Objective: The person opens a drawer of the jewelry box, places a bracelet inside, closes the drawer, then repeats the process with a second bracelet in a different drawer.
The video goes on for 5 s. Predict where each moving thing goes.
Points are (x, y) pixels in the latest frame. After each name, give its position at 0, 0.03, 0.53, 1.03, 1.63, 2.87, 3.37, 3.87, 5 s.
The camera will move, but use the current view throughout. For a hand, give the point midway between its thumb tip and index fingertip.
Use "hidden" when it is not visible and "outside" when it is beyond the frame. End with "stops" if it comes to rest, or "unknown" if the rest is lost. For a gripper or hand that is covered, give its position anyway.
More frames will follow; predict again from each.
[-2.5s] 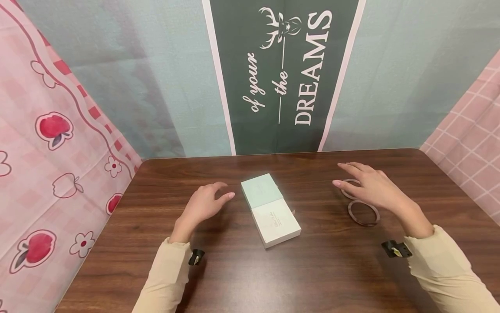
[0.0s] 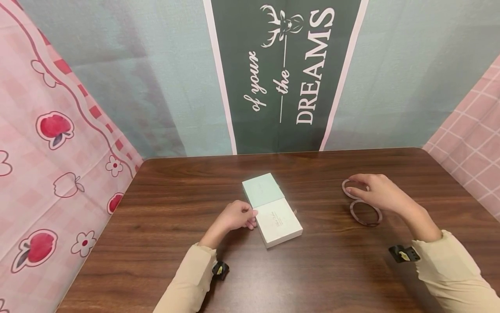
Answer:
right hand: (355, 186) (355, 186) (358, 187) (350, 193) (333, 199) (308, 210) (304, 212) stops

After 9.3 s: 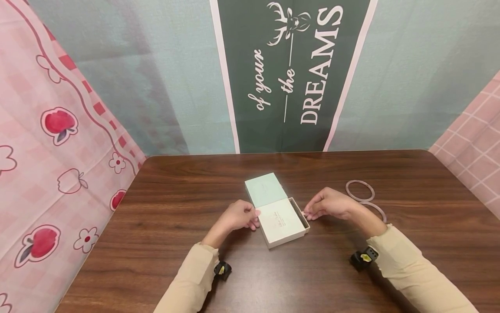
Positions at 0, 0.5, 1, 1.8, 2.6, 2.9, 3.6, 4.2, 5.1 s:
black-lined jewelry box drawer: (298, 215) (300, 214) (301, 214) (303, 213) (305, 213) (306, 213) (308, 212) stops
right hand: (313, 215) (316, 214) (318, 213) (322, 211) (325, 210) (327, 210) (333, 208) (335, 208) (337, 206)

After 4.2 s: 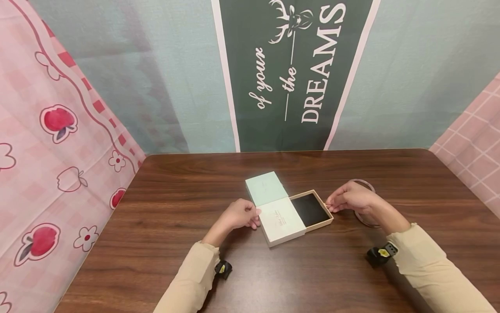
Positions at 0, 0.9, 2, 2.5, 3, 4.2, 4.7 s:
right hand: (336, 207) (338, 205) (340, 205) (339, 204) (340, 202) (368, 191) (379, 193)

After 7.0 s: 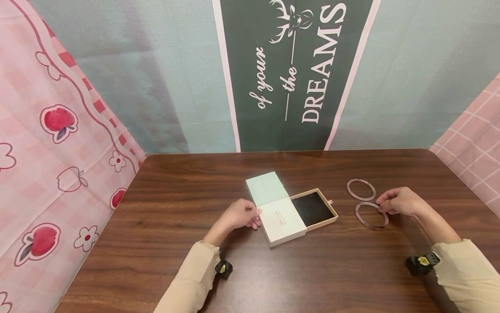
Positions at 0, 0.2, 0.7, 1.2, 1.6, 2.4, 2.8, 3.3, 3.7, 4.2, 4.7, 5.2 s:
translucent pink bangle bracelet: (372, 216) (373, 216) (371, 215) (371, 216) (369, 215) (361, 205) (354, 202) (344, 201) (339, 202) (331, 204) (327, 204) (324, 204)
right hand: (387, 210) (387, 210) (388, 210) (388, 210) (387, 211) (381, 199) (373, 196) (364, 195) (357, 196) (349, 197) (344, 197) (341, 196)

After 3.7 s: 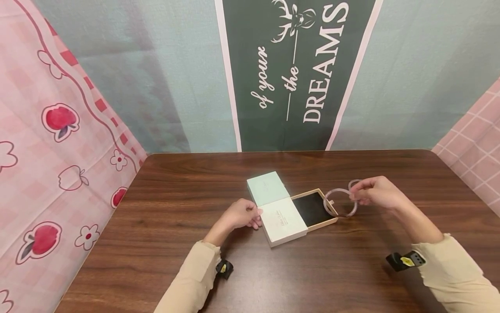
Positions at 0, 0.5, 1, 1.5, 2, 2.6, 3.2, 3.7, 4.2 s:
translucent pink bangle bracelet: (341, 203) (332, 204) (328, 204) (325, 205) (322, 206) (317, 207) stops
right hand: (359, 196) (350, 197) (345, 197) (342, 196) (339, 197) (336, 200) stops

